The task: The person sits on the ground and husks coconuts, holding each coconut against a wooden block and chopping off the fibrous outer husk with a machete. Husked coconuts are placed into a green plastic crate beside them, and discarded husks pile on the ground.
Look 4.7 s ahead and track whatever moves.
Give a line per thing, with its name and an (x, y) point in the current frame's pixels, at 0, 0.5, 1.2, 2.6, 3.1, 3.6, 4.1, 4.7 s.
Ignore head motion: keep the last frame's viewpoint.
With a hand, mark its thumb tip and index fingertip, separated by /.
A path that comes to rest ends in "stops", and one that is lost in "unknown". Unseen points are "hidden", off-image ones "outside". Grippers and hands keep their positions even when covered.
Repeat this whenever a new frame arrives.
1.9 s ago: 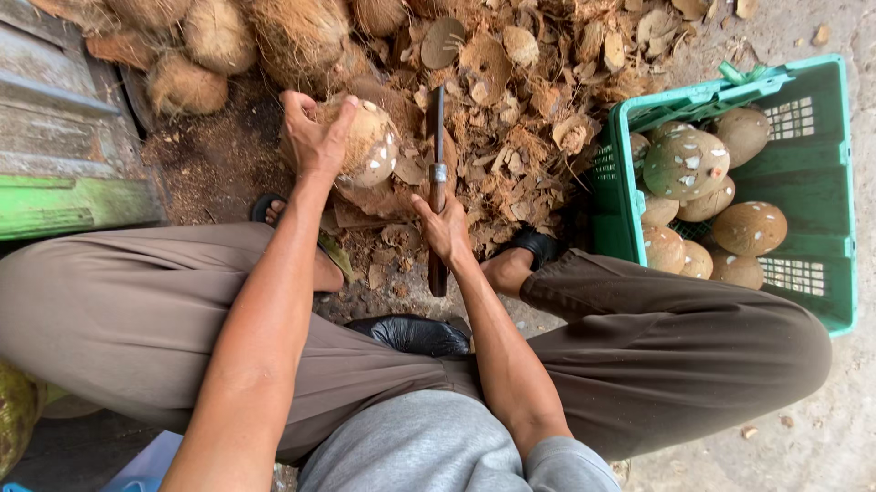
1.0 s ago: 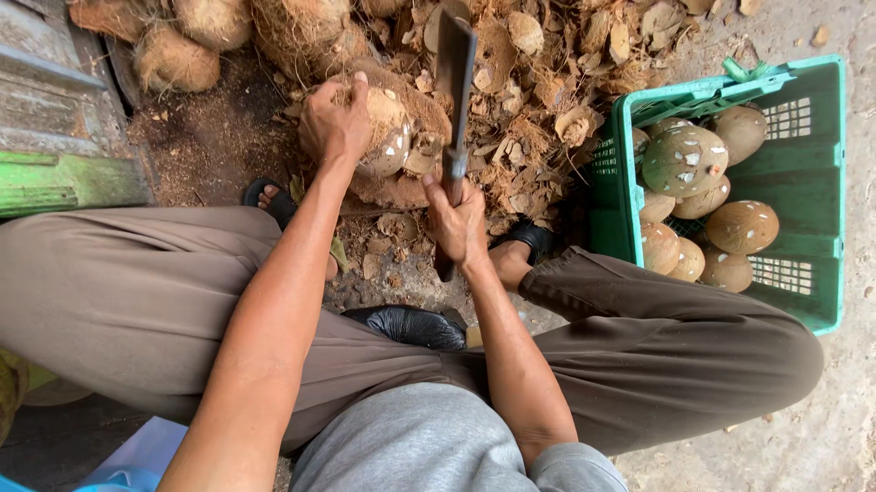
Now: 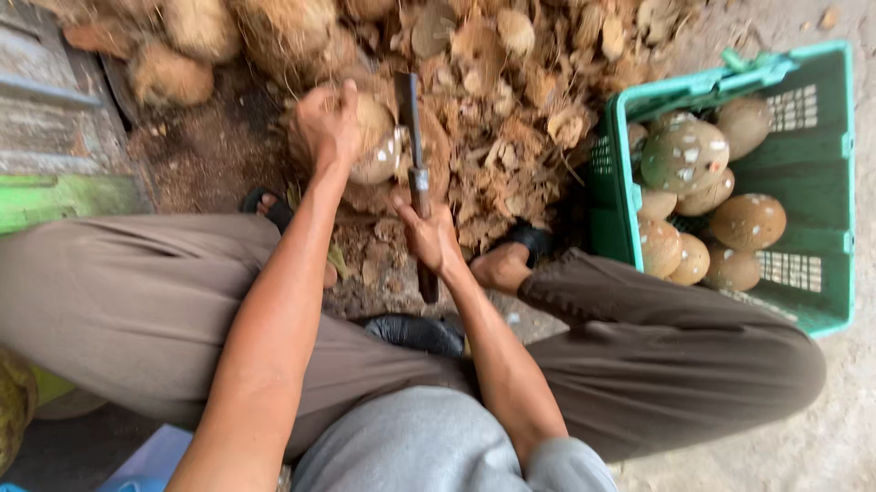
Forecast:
partly shelled coconut with white patches: (359, 138) (358, 133) (361, 144) (338, 140) stops
left hand: (350, 84)/(345, 97) (348, 85)/(338, 97) (335, 102)/(331, 114) (295, 91)/(310, 113) (299, 96)/(312, 110) (300, 93)/(310, 108) (302, 90)/(308, 108) (340, 124)/(305, 111)
right hand: (398, 197)/(412, 223) (403, 201)/(415, 215) (414, 211)/(425, 227) (419, 199)/(434, 225) (395, 212)/(410, 232) (394, 207)/(410, 226) (389, 206)/(402, 228) (386, 209)/(397, 232)

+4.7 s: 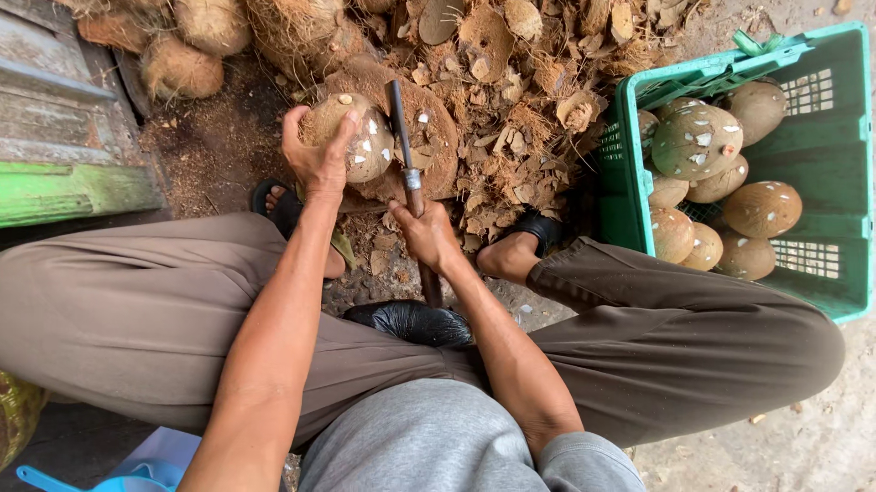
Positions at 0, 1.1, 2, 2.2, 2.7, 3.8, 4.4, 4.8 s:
partly shelled coconut with white patches: (349, 138) (332, 126) (375, 123) (378, 121) (380, 121) (375, 122) (373, 137) (376, 134)
machete with wooden handle: (412, 183) (460, 160) (472, 144) (456, 155) (437, 158) (452, 163) (436, 175) (438, 170)
left hand: (348, 119)/(313, 107) (330, 98)/(297, 107) (349, 68)/(354, 88) (355, 68)/(361, 87) (360, 70)/(360, 88) (361, 61)/(357, 83) (367, 94)/(358, 94) (363, 93)/(354, 92)
right hand: (393, 204)/(404, 228) (445, 179)/(457, 191) (448, 178)/(453, 189) (429, 171)/(438, 189) (419, 179)/(434, 202) (431, 177)/(441, 191) (421, 193)/(441, 215) (422, 193)/(425, 211)

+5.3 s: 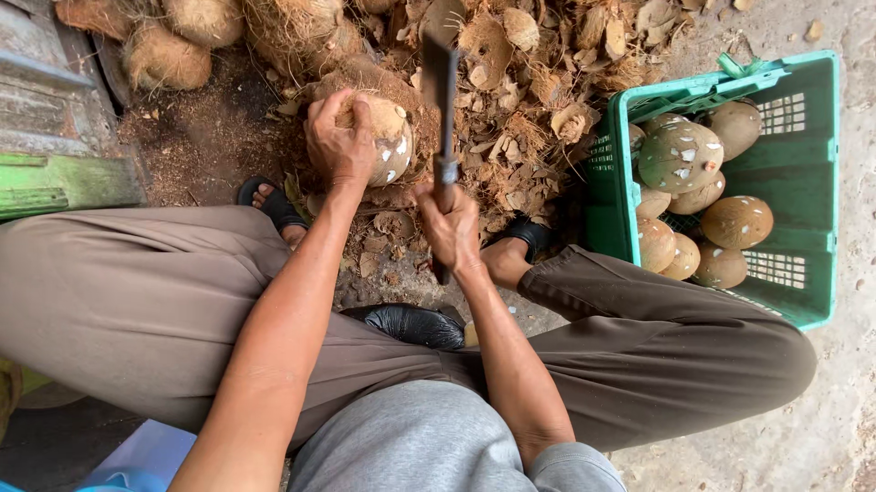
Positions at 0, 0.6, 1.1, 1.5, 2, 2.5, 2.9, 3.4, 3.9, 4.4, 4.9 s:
partly shelled coconut with white patches: (370, 141) (355, 136) (359, 140) (361, 140) (360, 138) (361, 141) (353, 144) (349, 150) (349, 148) (347, 154) (344, 154)
machete with wooden handle: (445, 165) (428, 190) (430, 171) (426, 176) (427, 174) (442, 167) (410, 187) (447, 162) (432, 181) (444, 162) (430, 167)
left hand: (361, 96)/(352, 94) (358, 97)/(331, 92) (355, 93)/(330, 90) (354, 91)/(324, 94) (352, 92)/(323, 90) (351, 99)/(326, 101) (333, 101)/(318, 98) (336, 112)/(314, 109) (331, 110)/(314, 108) (323, 119)/(313, 116) (320, 120)/(311, 113)
right hand: (422, 197)/(428, 212) (410, 213)/(417, 233) (412, 194)/(421, 214) (409, 195)/(417, 213) (416, 200)/(424, 213) (422, 188)/(435, 209) (398, 205)/(402, 225) (414, 188)/(419, 215) (407, 197)/(412, 216) (417, 198)/(427, 219) (408, 200)/(415, 221)

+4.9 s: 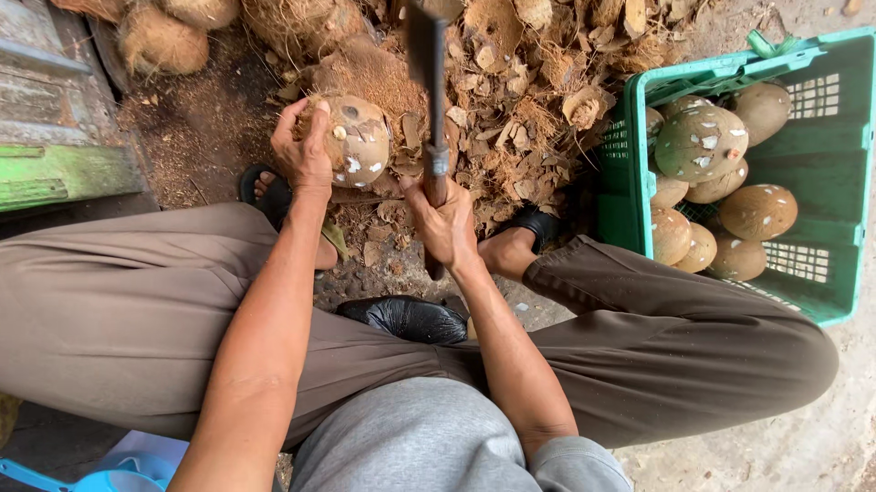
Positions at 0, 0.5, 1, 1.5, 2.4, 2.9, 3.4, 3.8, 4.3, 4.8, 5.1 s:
partly shelled coconut with white patches: (346, 141) (346, 139) (359, 129) (357, 120) (358, 121) (354, 118) (366, 126) (369, 128) (353, 124) stops
machete with wooden handle: (435, 154) (420, 168) (427, 164) (445, 155) (433, 164) (448, 162) (446, 174) (444, 162) (452, 155) (443, 164) (444, 141)
left hand: (321, 106)/(312, 98) (320, 104)/(315, 98) (387, 143)/(341, 74) (338, 85)/(321, 101) (339, 88)/(330, 100) (337, 80)/(333, 84) (363, 98)/(340, 82) (366, 102)/(335, 84) (337, 97)/(304, 101) (360, 86)/(311, 95) (360, 96)/(314, 97)
right hand: (412, 189)/(419, 210) (409, 205)/(410, 213) (412, 193)/(415, 201) (420, 181)/(428, 200) (423, 195)/(435, 210) (436, 190)/(454, 203) (427, 193)/(447, 219) (430, 178)/(436, 199) (440, 180)/(445, 194) (423, 184)/(437, 206) (421, 174)/(431, 194)

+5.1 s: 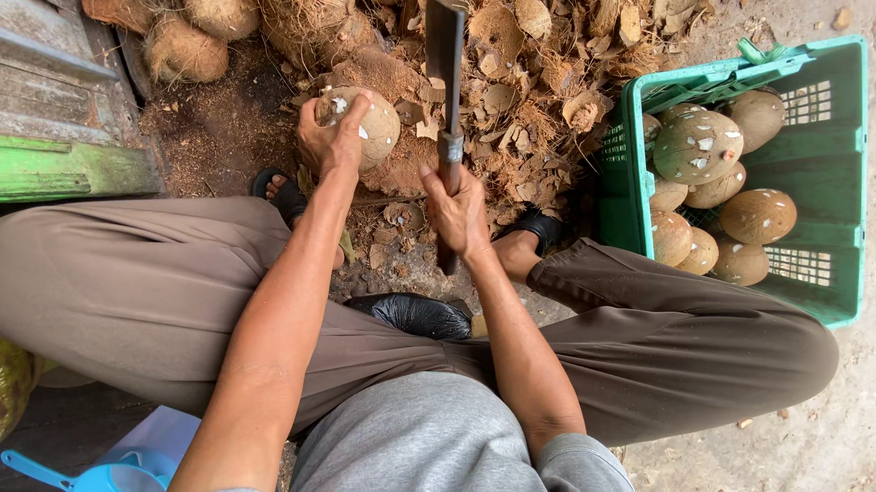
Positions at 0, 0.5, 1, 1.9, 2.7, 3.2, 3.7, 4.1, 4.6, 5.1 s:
partly shelled coconut with white patches: (357, 128) (363, 113) (349, 121) (383, 127) stops
machete with wooden handle: (449, 145) (434, 171) (468, 144) (450, 168) (437, 172) (466, 155) (456, 158) (442, 171) (442, 171) (450, 167)
left hand: (369, 103)/(325, 105) (364, 98)/(337, 77) (351, 100)/(322, 80) (385, 65)/(380, 71) (377, 84)/(372, 90) (389, 99)/(367, 88) (385, 122)/(368, 93) (371, 81)/(354, 80) (372, 94)/(345, 97) (373, 92)/(349, 94)
right hand: (426, 176)/(435, 196) (421, 197)/(420, 208) (463, 169)/(459, 173) (434, 187)/(448, 205) (418, 188)/(433, 212) (441, 177)/(451, 203) (434, 177)/(448, 203) (426, 190)/(441, 212) (426, 185)/(439, 208) (434, 182)/(444, 204)

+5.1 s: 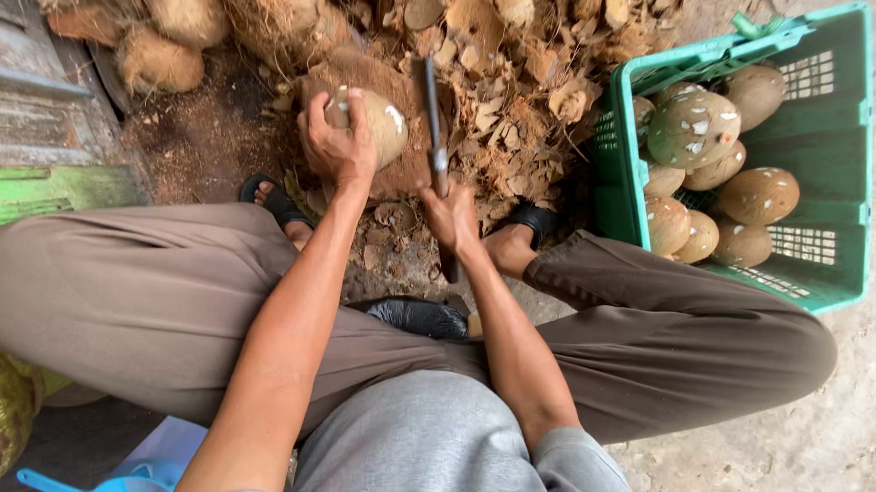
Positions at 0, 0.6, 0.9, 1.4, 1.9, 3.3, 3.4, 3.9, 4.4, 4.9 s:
machete with wooden handle: (439, 164) (436, 169) (432, 179) (425, 174) (421, 171) (460, 150) (452, 160) (426, 173) (418, 175) (419, 180)
left hand: (354, 92)/(330, 95) (354, 91)/(331, 94) (351, 90)/(334, 81) (350, 77)/(342, 81) (361, 76)/(351, 84) (372, 107)/(356, 81) (376, 101)/(358, 77) (375, 93)/(357, 78) (370, 94)/(352, 74) (363, 92)/(350, 77)
right hand: (424, 181)/(435, 202) (428, 196)/(436, 209) (421, 202)/(440, 220) (411, 190)/(416, 211) (416, 188)/(425, 210) (434, 179)/(445, 208) (426, 180)/(438, 210) (403, 194)/(409, 211) (401, 197)/(406, 214) (402, 205)/(404, 215)

